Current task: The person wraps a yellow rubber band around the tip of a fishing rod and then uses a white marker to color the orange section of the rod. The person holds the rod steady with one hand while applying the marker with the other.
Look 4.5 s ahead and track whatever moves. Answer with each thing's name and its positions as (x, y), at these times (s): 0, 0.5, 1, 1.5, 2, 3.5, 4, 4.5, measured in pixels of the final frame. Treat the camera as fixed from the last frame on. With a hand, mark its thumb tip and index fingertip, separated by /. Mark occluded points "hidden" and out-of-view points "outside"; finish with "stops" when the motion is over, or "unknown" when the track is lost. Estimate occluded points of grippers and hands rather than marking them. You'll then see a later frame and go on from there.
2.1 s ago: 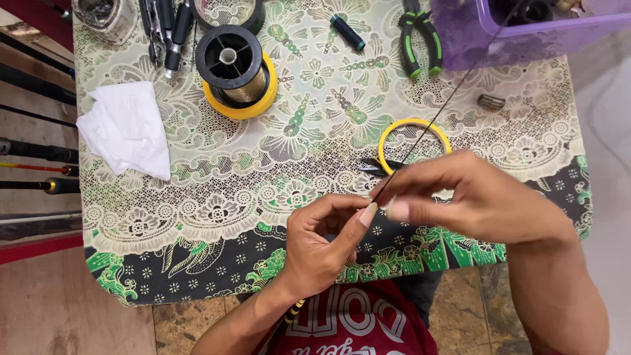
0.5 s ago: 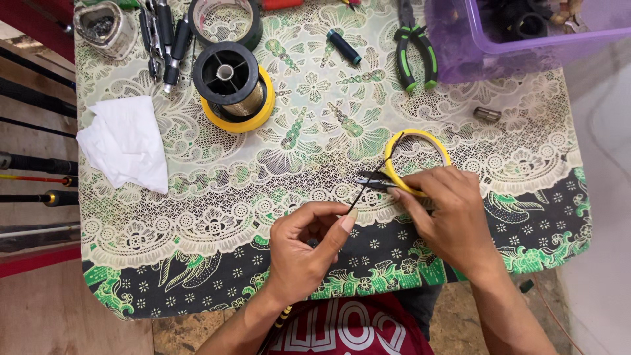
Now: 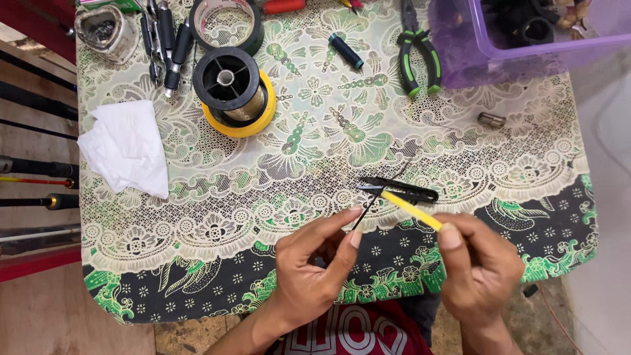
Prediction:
orange telescopic fishing rod with thin black tip: (357, 223) (357, 232) (362, 234) (370, 223) (374, 229) (376, 237) (372, 240) (379, 241)
thin yellow tape ring: (419, 214) (411, 233) (404, 236) (404, 235) (405, 229) (402, 228) stops
left hand: (357, 241)/(356, 212) (360, 247)/(349, 199) (361, 247)/(359, 223) (361, 246)/(361, 224) (356, 252)/(368, 231) (362, 262)/(373, 237) (367, 253)/(367, 250) (362, 251)/(379, 260)
right hand: (448, 233)/(433, 225) (425, 253)/(418, 238) (405, 256)/(402, 240) (402, 254)/(399, 239) (402, 244)/(399, 241) (396, 242)/(407, 266) (397, 243)/(404, 261) (392, 246)/(393, 258)

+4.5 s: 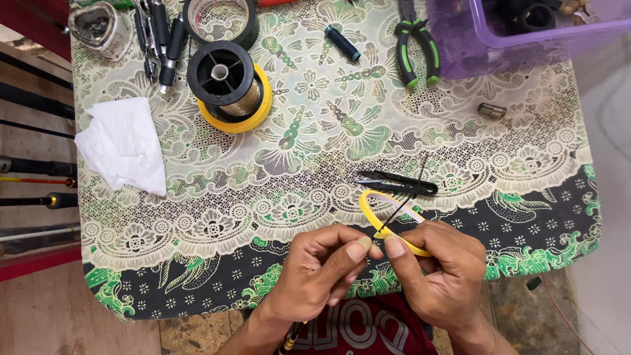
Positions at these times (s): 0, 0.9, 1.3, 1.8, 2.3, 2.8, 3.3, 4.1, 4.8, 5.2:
orange telescopic fishing rod with thin black tip: (377, 235) (359, 256) (356, 258) (341, 297) (340, 302) (340, 304) (340, 301) (357, 252) (363, 259) (365, 260)
thin yellow tape ring: (396, 223) (382, 204) (401, 181) (347, 280) (335, 283) (335, 282) (334, 282) (397, 238) stops
left hand: (360, 245)/(377, 254) (340, 252)/(359, 240) (313, 322)/(319, 303) (325, 318)/(336, 308) (323, 320)/(337, 312) (321, 319)/(337, 313) (322, 316)/(335, 309) (355, 265)/(359, 250) (349, 275)/(361, 269) (350, 276)/(365, 276)
right hand: (390, 240)/(392, 252) (400, 208)/(395, 207) (427, 163)/(423, 165) (360, 283)/(350, 280) (351, 298)/(340, 297) (348, 298)/(338, 299) (348, 294)/(338, 296) (386, 256)/(403, 278) (383, 259)/(404, 286) (382, 260)/(402, 286)

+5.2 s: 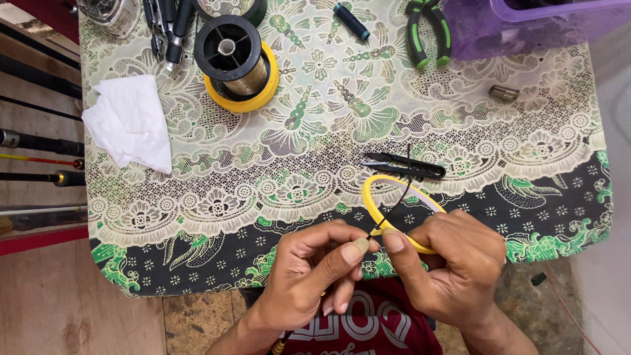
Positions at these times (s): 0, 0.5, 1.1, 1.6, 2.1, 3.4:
orange telescopic fishing rod with thin black tip: (371, 234) (368, 213) (338, 215) (335, 217) (337, 227) (322, 223)
thin yellow tape ring: (405, 214) (398, 208) (357, 222) (354, 217) (340, 229) (352, 237)
black thread snips: (404, 166) (404, 166) (396, 165) (397, 155) (371, 200) (414, 162)
left hand: (356, 248)/(371, 250) (360, 228)/(353, 248) (349, 226)/(351, 221) (349, 229)/(347, 224) (353, 232)/(347, 226) (344, 232)/(337, 208)
right hand: (389, 231)/(408, 259) (382, 222)/(380, 229) (397, 182)/(400, 159) (402, 175)/(386, 148) (359, 217)/(410, 203) (380, 243)/(365, 241)

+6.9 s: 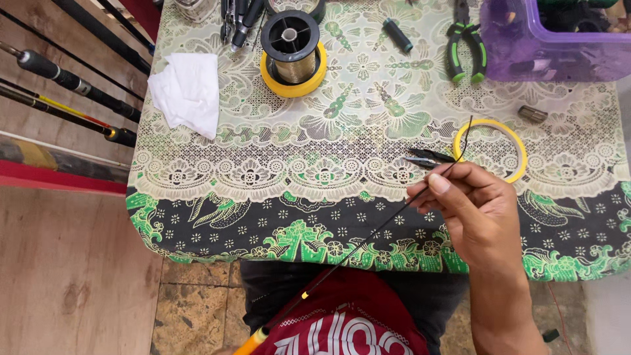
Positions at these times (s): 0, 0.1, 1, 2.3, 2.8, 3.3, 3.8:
orange telescopic fishing rod with thin black tip: (330, 271) (328, 275) (324, 267) (356, 255) (385, 279) (386, 200) (387, 144)
right hand: (433, 182)/(430, 180) (434, 182)/(432, 182) (385, 222)/(379, 224) (391, 214)/(376, 230) (617, 195)/(582, 210) outside outside

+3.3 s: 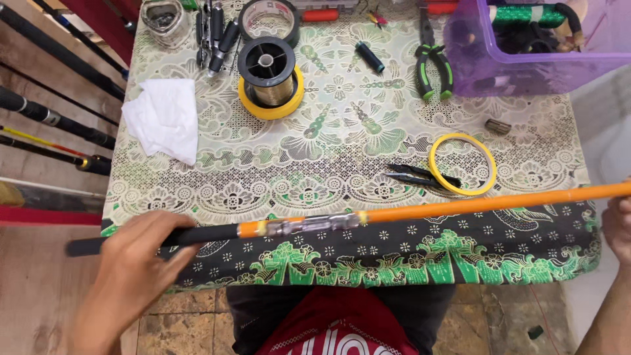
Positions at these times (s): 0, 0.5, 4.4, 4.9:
orange telescopic fishing rod with thin black tip: (370, 216) (368, 163) (362, 148) (362, 148)
left hand: (195, 246)/(194, 224) (246, 181)/(241, 160) unknown
right hand: outside (614, 135)/(609, 135) (492, 208)/(467, 183) (570, 4)/(565, 4)

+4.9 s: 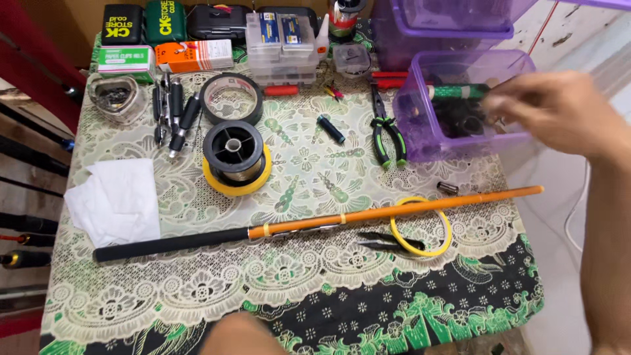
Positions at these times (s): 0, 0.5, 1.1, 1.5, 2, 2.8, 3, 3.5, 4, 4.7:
white marker: hidden hidden hidden hidden (540, 94) (361, 244) (383, 227) (389, 220) (396, 231) (397, 262)
black marker cap: hidden hidden hidden hidden (554, 24) (326, 240) (310, 233) (324, 233) (328, 240) (324, 261)
right hand: (491, 106)/(487, 102) (447, 143)/(446, 147) (449, 132)/(457, 132) (456, 114)/(452, 102) (563, 34)/(556, 28) (362, 258)/(343, 236) (435, 267)/(368, 211) (362, 222)/(348, 215) (362, 231)/(354, 231) (361, 268)/(352, 258)

